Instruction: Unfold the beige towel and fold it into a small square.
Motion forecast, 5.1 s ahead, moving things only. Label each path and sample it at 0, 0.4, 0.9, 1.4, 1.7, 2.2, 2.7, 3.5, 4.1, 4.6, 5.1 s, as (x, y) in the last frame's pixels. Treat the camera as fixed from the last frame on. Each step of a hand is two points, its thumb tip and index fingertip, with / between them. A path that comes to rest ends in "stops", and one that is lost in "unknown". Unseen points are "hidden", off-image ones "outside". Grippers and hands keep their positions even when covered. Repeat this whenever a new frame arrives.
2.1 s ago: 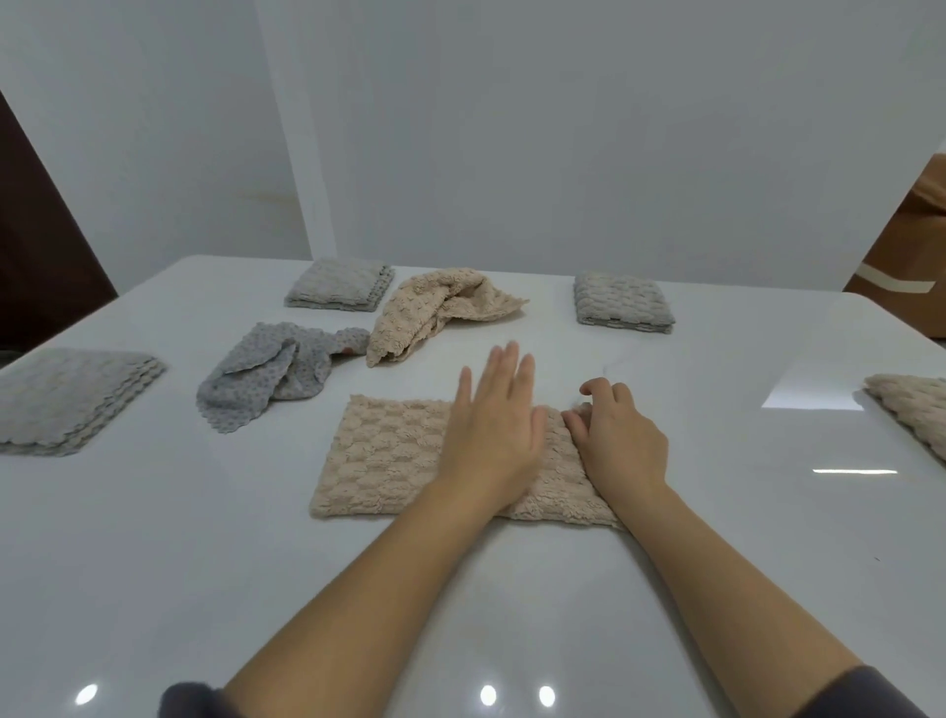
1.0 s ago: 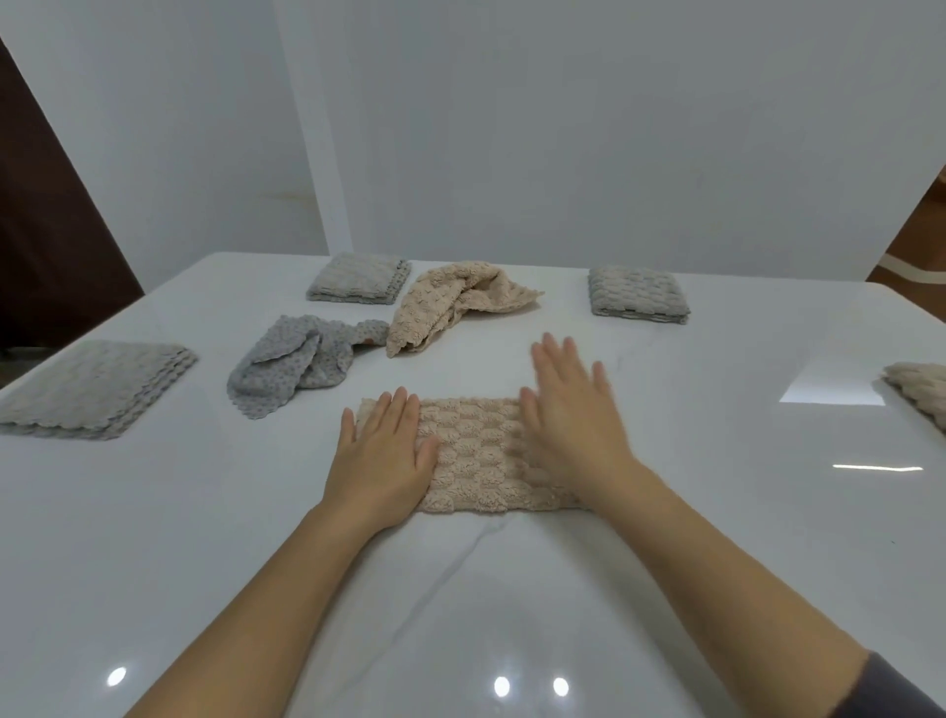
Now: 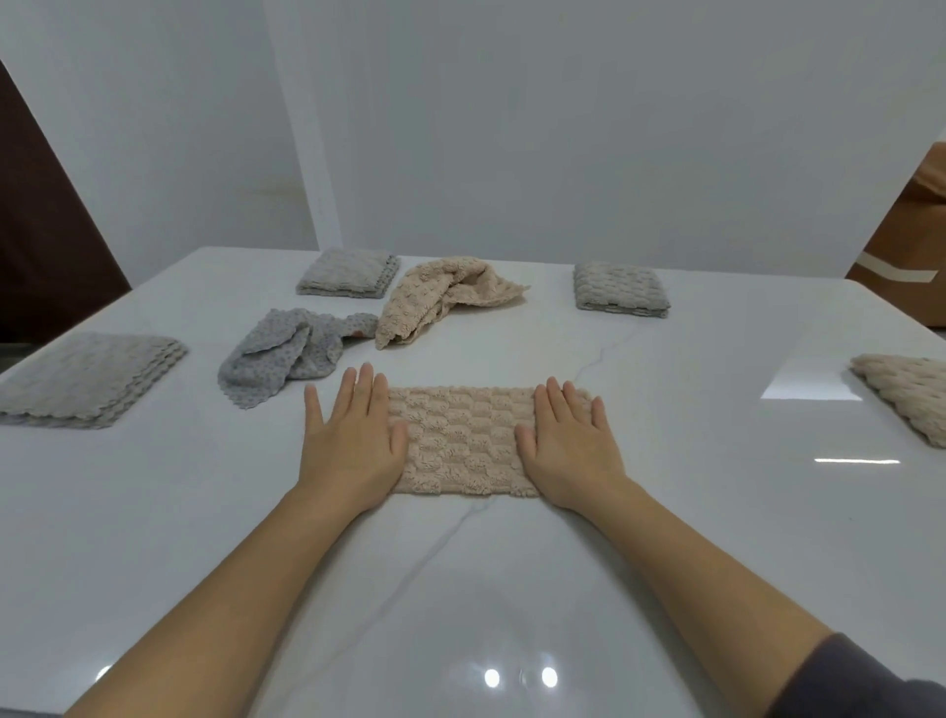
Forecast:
beige textured towel: (473, 441) (473, 441) (473, 441) (473, 441) (473, 441) (473, 441) (474, 441) (426, 440) (448, 430) (492, 437) (500, 439)
left hand: (395, 409)/(376, 366) (487, 399)/(478, 370) (385, 402)/(378, 378) (379, 408)/(376, 379) (372, 415)/(369, 382) (372, 390)/(373, 350) (429, 400)/(409, 394) (358, 364)/(336, 376) (401, 341)/(400, 345) (477, 402)/(465, 365) (502, 425)/(483, 379)
right hand: (524, 420)/(543, 382) (524, 422)/(544, 383) (500, 401)/(525, 361) (513, 415)/(532, 376) (560, 420)/(580, 382) (518, 406)/(529, 351) (468, 428)/(474, 382) (418, 431)/(430, 383) (427, 406)/(431, 379) (506, 384)/(477, 391) (517, 405)/(497, 405)

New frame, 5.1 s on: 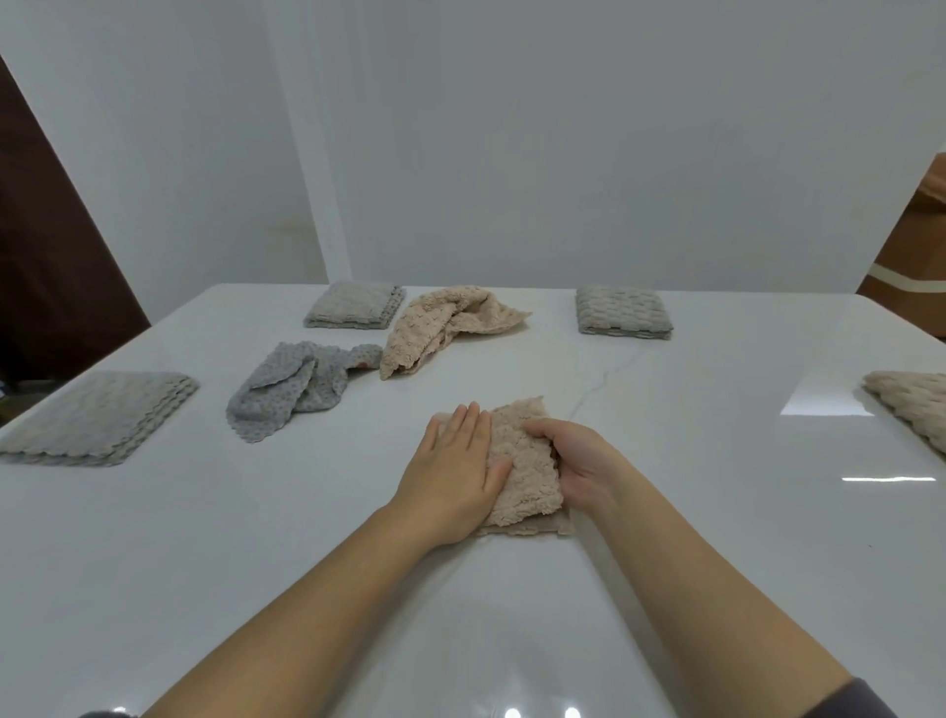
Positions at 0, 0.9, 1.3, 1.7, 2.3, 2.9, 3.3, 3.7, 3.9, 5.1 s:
beige textured towel: (503, 468) (505, 473) (507, 493) (507, 497) (516, 497) (457, 484) (464, 486) stops
left hand: (504, 454)/(484, 407) (493, 453)/(476, 410) (441, 475)/(443, 462) (429, 492)/(433, 476) (477, 500)/(464, 493) (411, 500)/(393, 485) (438, 431)/(398, 374) (457, 455)/(441, 414) stops
right hand: (519, 433)/(499, 434) (548, 416)/(561, 371) (527, 434)/(501, 389) (492, 440)/(496, 409) (495, 440)/(496, 412) (434, 432)/(429, 409) (458, 398)/(444, 379) (531, 430)/(524, 426) (524, 443)/(512, 435) (489, 505)/(465, 452)

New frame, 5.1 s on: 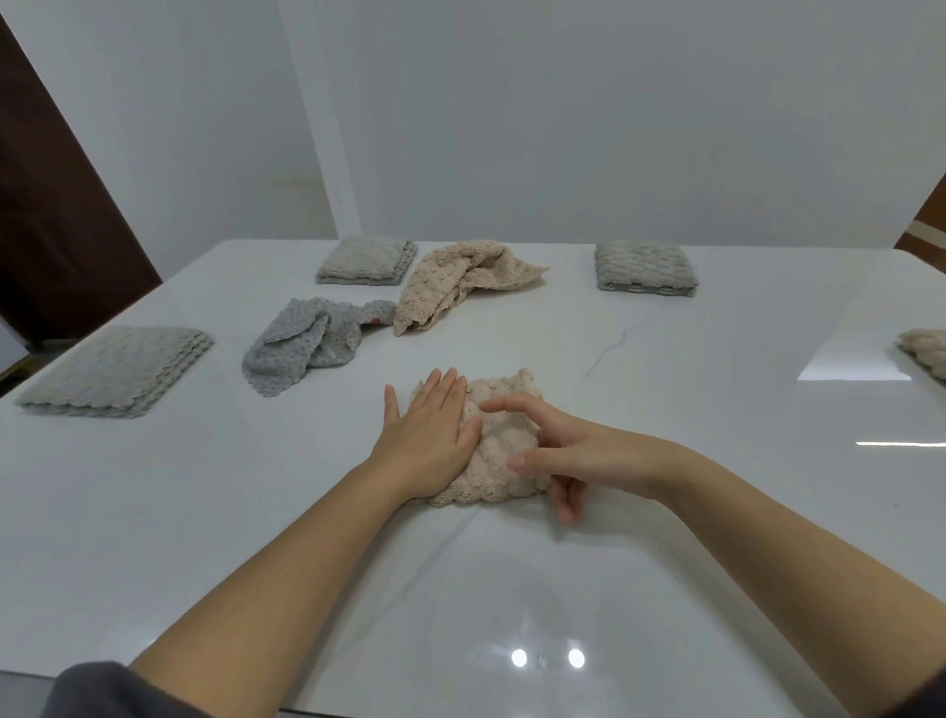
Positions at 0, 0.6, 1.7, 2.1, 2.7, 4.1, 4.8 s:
beige textured towel: (485, 438) (485, 439) (481, 442) (454, 440) (454, 440) (455, 441) (215, 528)
left hand: (474, 411)/(461, 372) (473, 412)/(460, 370) (473, 474)/(459, 387) (342, 424)/(312, 366) (441, 418)/(415, 375) (397, 426)/(398, 432) (173, 504)/(170, 506)
right hand: (507, 458)/(482, 407) (541, 388)/(525, 376) (486, 422)/(495, 379) (547, 379)/(551, 407) (467, 414)/(465, 371) (487, 413)/(485, 367) (298, 486)/(305, 429)

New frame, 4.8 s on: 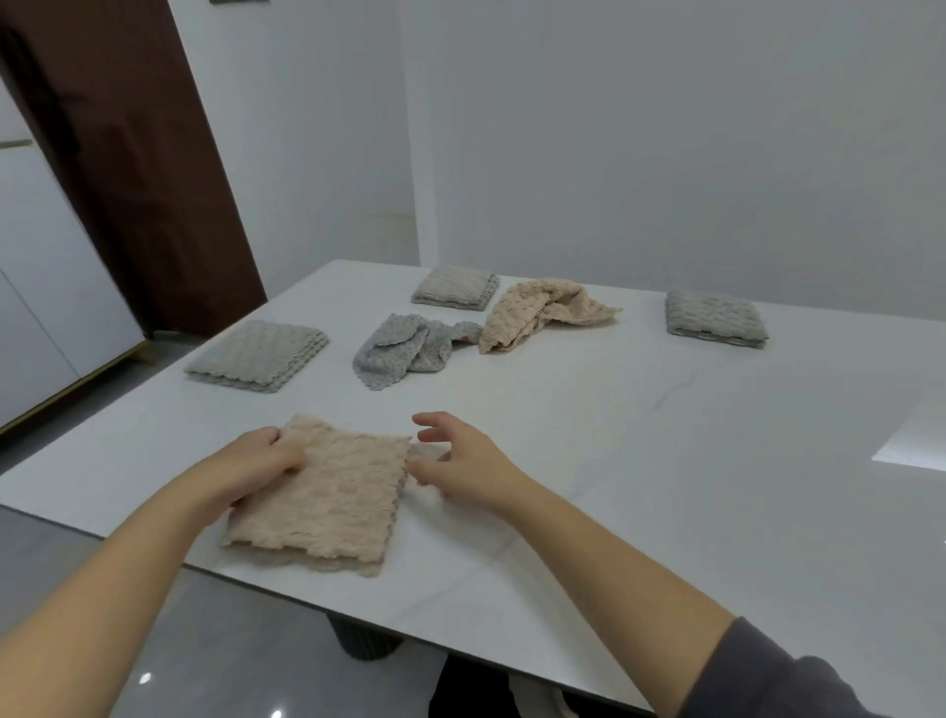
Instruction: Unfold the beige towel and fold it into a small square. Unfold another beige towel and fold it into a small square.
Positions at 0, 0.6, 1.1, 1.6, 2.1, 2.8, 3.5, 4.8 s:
beige textured towel: (321, 493) (289, 491) (274, 485) stops
beige textured towel: (541, 308) (541, 308) (541, 308) (549, 300) (547, 322) (567, 333) (572, 338) (590, 422)
left hand: (306, 461)/(300, 464) (262, 438)/(260, 416) (425, 371)/(425, 350) (508, 337)/(511, 315) (504, 334)/(509, 320) (483, 289)/(490, 291) (462, 214)/(464, 234) (489, 364)/(481, 388)
right hand: (407, 460)/(412, 417) (287, 520)/(316, 455) (494, 401)/(505, 368) (555, 357)/(556, 338) (588, 326)/(583, 327) (652, 304)/(637, 300) (678, 250)/(680, 245) (686, 399)/(684, 411)

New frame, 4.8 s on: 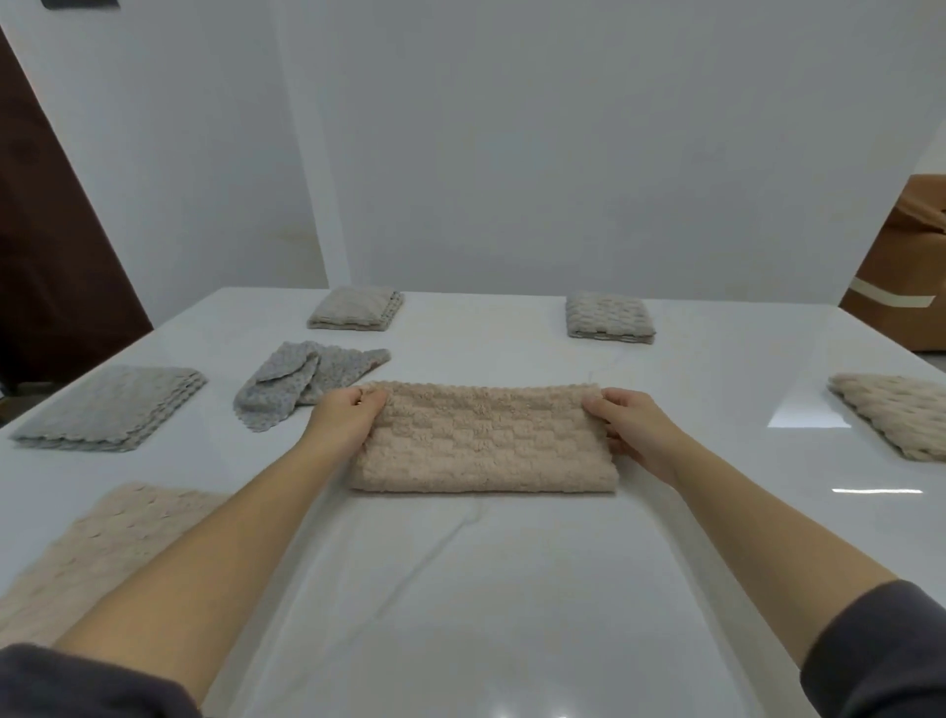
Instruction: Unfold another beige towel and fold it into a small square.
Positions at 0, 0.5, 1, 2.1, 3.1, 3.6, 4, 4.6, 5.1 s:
beige textured towel: (483, 441) (482, 503) (482, 503) (482, 503) (481, 493) (478, 476) (480, 437) (480, 443) (481, 434)
left hand: (382, 390)/(374, 417) (395, 404)/(398, 433) (474, 425)/(462, 393) (405, 532)/(384, 460) (396, 572)/(425, 557) (357, 471)/(344, 489) (379, 392)/(375, 417) (389, 404)/(385, 404) (391, 404)/(383, 370)
right hand: (581, 403)/(580, 415) (572, 402)/(563, 441) (491, 428)/(505, 396) (547, 526)/(554, 462) (557, 565)/(526, 549) (601, 477)/(600, 489) (578, 387)/(592, 402) (563, 403)/(565, 400) (560, 400)/(568, 393)

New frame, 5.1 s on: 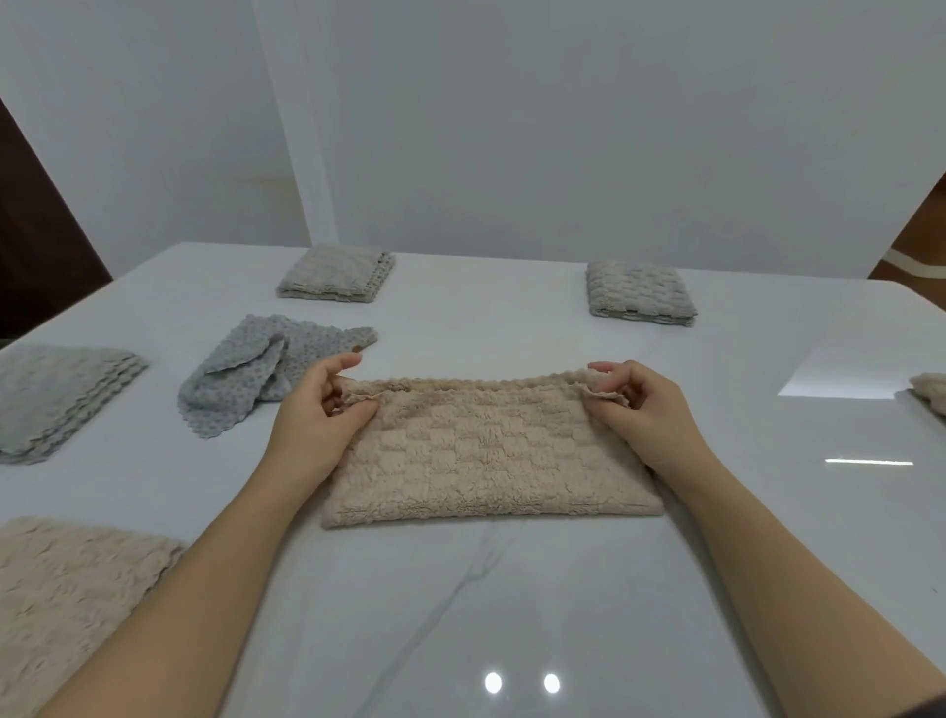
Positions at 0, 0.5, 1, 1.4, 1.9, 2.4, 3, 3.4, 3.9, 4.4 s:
beige textured towel: (488, 449) (498, 445) (499, 449) (505, 449) (499, 452) (497, 446) (499, 452) (500, 490) (508, 466) (508, 466)
left hand: (374, 404)/(363, 361) (374, 396)/(369, 381) (354, 390)/(354, 412) (386, 414)/(375, 420) (390, 417)/(392, 379) (371, 396)/(360, 402) (336, 414)/(303, 435) (362, 405)/(357, 426) (437, 375)/(425, 321) (431, 435)/(409, 390)
right hand: (587, 404)/(600, 398) (610, 377)/(621, 376) (606, 381)/(595, 371) (617, 366)/(640, 393) (610, 371)/(631, 400) (616, 368)/(633, 397) (671, 361)/(680, 392) (615, 408)/(640, 447) (605, 401)/(620, 380) (606, 398)/(623, 377)

